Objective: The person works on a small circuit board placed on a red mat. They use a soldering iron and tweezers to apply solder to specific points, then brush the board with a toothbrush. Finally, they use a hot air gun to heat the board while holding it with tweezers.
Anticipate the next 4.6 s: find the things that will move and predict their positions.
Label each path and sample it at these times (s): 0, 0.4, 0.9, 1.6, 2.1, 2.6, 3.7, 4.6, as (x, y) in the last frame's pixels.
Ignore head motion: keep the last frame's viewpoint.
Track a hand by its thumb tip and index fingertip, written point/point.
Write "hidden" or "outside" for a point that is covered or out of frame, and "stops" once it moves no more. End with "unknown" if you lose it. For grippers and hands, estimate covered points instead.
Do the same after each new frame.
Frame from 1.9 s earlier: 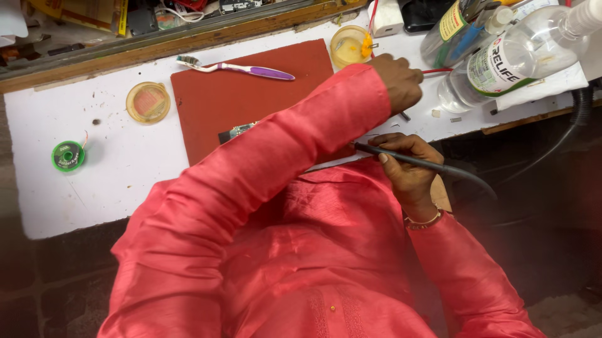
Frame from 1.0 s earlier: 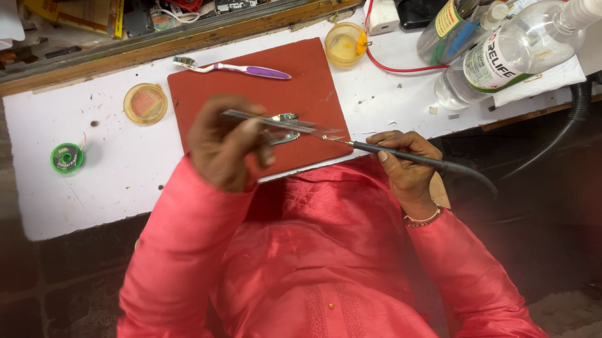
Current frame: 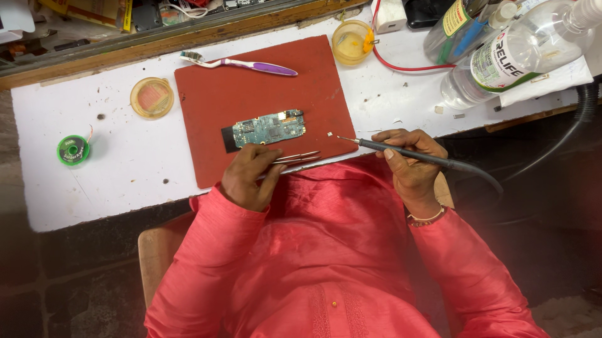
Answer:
soldering iron with dark grey handle: (395, 150) (406, 152) (411, 162) (412, 151) (410, 154) (419, 157) (417, 148) (421, 148)
metal tweezers: (284, 159) (303, 146) (306, 157) (308, 145) (310, 152) (316, 158) (316, 147) (321, 147)
left hand: (279, 166)/(279, 151) (296, 153)/(295, 139) (300, 161)/(298, 147) (302, 150)/(301, 137) (302, 158)/(302, 147) (308, 164)/(308, 153) (308, 154)/(307, 142) (313, 151)/(311, 142)
right hand: (385, 147)/(391, 144) (396, 148)/(402, 145) (400, 156)/(407, 153) (400, 146)/(406, 144) (399, 150)/(405, 147) (408, 153)/(412, 151) (405, 144)/(410, 142) (408, 145)/(412, 142)

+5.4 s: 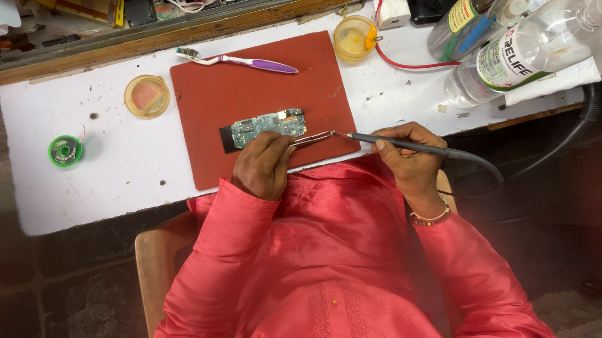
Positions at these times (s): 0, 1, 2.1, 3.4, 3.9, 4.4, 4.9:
soldering iron with dark grey handle: (390, 142) (394, 141) (393, 140) (403, 141) stops
right hand: (378, 140)/(382, 137) (383, 139)/(387, 136) (382, 137)/(385, 135) (393, 140)/(397, 137) stops

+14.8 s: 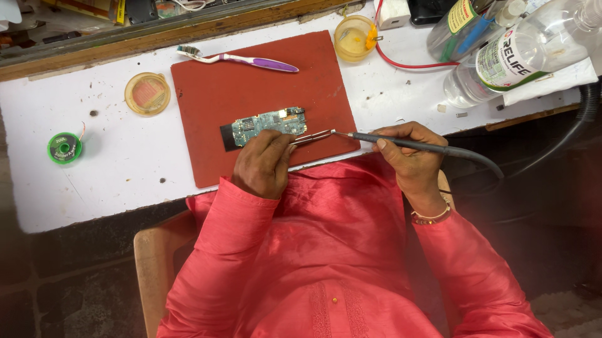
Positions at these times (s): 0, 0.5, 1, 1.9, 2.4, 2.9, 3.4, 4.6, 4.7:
soldering iron with dark grey handle: (390, 141) (392, 142) (400, 139) (410, 120) (404, 120) (404, 119) (411, 117) stops
metal tweezers: (297, 141) (300, 141) (300, 140) (303, 125) (304, 120) (307, 118) stops
left hand: (291, 146)/(290, 135) (293, 146)/(291, 135) (294, 144)/(293, 135) (295, 129)/(296, 119) (296, 125)/(296, 115) (300, 124)/(300, 113) stops
right hand: (380, 138)/(383, 135) (381, 139)/(385, 136) (391, 136)/(395, 132) (403, 117)/(406, 114) (394, 117)/(397, 112) (391, 116)/(393, 112) (398, 113)/(401, 110) stops

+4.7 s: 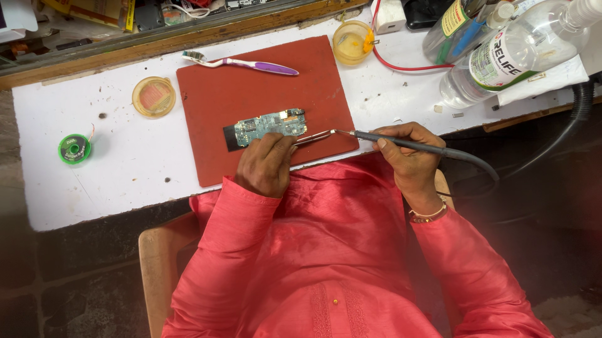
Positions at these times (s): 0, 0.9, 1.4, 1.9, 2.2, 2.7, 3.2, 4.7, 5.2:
soldering iron with dark grey handle: (390, 140) (387, 140) (389, 140) (392, 140) (391, 142) (391, 140) (391, 140) (418, 128) outside
metal tweezers: (298, 142) (297, 142) (298, 141) (299, 141) (298, 142) (298, 142) (298, 142) (295, 128) (280, 108)
left hand: (292, 146)/(292, 138) (291, 146)/(291, 138) (292, 146)/(292, 138) (293, 147)/(292, 137) (292, 147)/(292, 138) (292, 148)/(292, 138) (293, 147)/(292, 138) (286, 133)/(285, 127) (270, 115)/(271, 110)
right hand: (380, 138)/(384, 134) (375, 136)/(378, 134) (376, 137)/(378, 133) (380, 138)/(383, 133) (380, 139)/(383, 135) (381, 137)/(384, 134) (379, 139)/(382, 134) (413, 126)/(415, 119) outside

